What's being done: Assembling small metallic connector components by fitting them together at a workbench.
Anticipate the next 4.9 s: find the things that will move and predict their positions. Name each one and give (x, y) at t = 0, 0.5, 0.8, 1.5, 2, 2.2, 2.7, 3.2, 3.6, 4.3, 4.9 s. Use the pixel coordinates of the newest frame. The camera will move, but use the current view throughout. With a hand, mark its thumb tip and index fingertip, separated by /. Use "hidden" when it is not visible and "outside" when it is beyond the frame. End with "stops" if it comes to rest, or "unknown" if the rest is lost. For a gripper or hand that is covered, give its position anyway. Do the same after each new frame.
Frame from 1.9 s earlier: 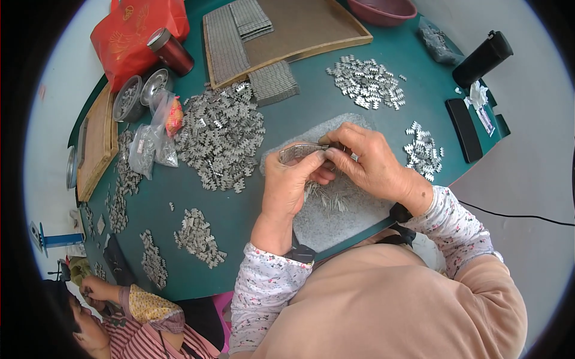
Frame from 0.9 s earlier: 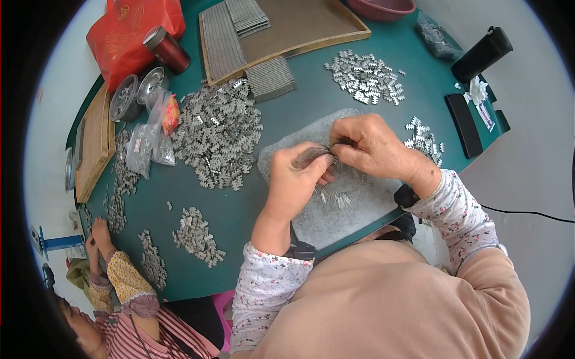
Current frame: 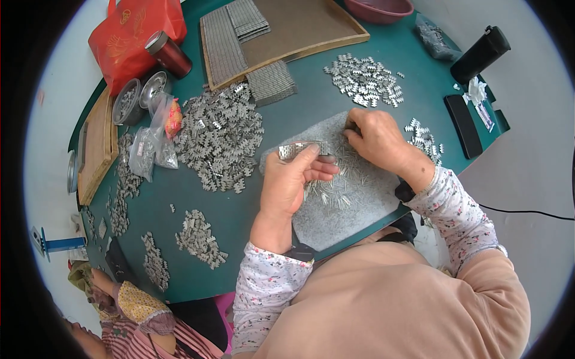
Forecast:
metal link watch band: (302, 150) (296, 149) (297, 150) (297, 151) (304, 151) (304, 151) (290, 147) (296, 148) (302, 148) (304, 150) (307, 152)
right hand: (350, 131)/(357, 129) (364, 149)/(364, 145) (378, 148)/(378, 143) (374, 102)/(382, 100) (346, 146)/(346, 136) (338, 151)/(339, 142) (358, 130)/(352, 125) (353, 137)/(346, 132) (330, 137)/(328, 135) (333, 134)/(329, 132) (336, 143)/(329, 137)

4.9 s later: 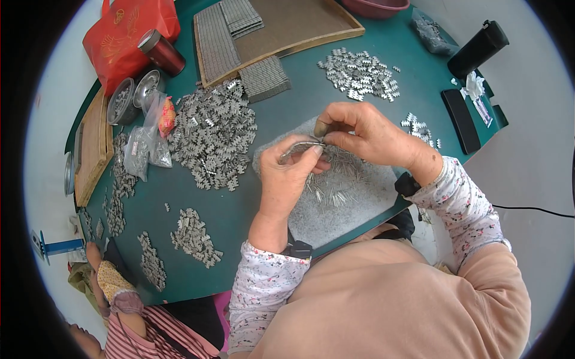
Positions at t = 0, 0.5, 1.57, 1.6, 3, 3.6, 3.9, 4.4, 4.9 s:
metal link watch band: (300, 148) (302, 150) (308, 155) (308, 155) (298, 148) (298, 148) (282, 143) (293, 144) (296, 150)
small dark metal tool: hidden (338, 135) (354, 156) (355, 154) hidden hidden hidden hidden hidden
left hand: (317, 147)/(321, 143) (319, 151)/(323, 147) (329, 157)/(333, 154) (330, 157)/(333, 153) (319, 148)/(318, 141) (322, 148)/(324, 145) (302, 138)/(306, 137) (314, 140)/(316, 137) (317, 147)/(323, 143)
right hand: (330, 139)/(323, 133) (333, 144)/(332, 132) (341, 163)/(339, 147) (343, 164)/(340, 148) (339, 147)/(341, 138) (340, 147)/(338, 140) (351, 134)/(342, 127) (352, 134)/(350, 127) (332, 134)/(334, 131)

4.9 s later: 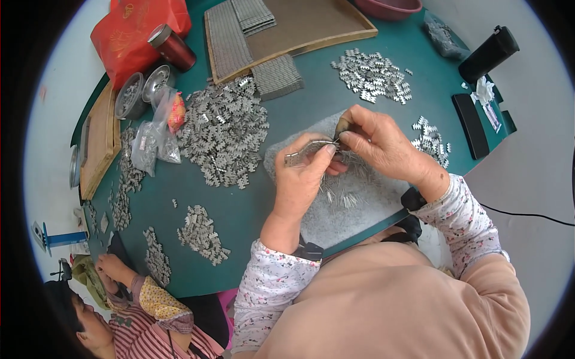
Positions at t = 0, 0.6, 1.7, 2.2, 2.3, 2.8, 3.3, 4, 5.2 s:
metal link watch band: (309, 150) (309, 151) (300, 148) (293, 146) (294, 146) (299, 146) (298, 147) (286, 91) hidden
small dark metal tool: hidden (352, 156) (340, 145) (339, 141) (339, 143) (342, 138) hidden hidden hidden
left hand: (330, 147)/(336, 144) (328, 148)/(333, 144) (319, 142)/(323, 137) (318, 140)/(319, 137) (319, 140)/(319, 139) (322, 138)/(326, 137) (321, 139)/(328, 138) (274, 100)/(267, 97) (168, 204)/(175, 202)
right hand: (346, 136)/(348, 132) (342, 160)/(339, 141) (333, 155)/(322, 127) (332, 153)/(323, 128) (331, 153)/(322, 128) (335, 145)/(326, 127) (338, 148)/(341, 142) (304, 89)/(307, 85) (248, 210)/(244, 204)

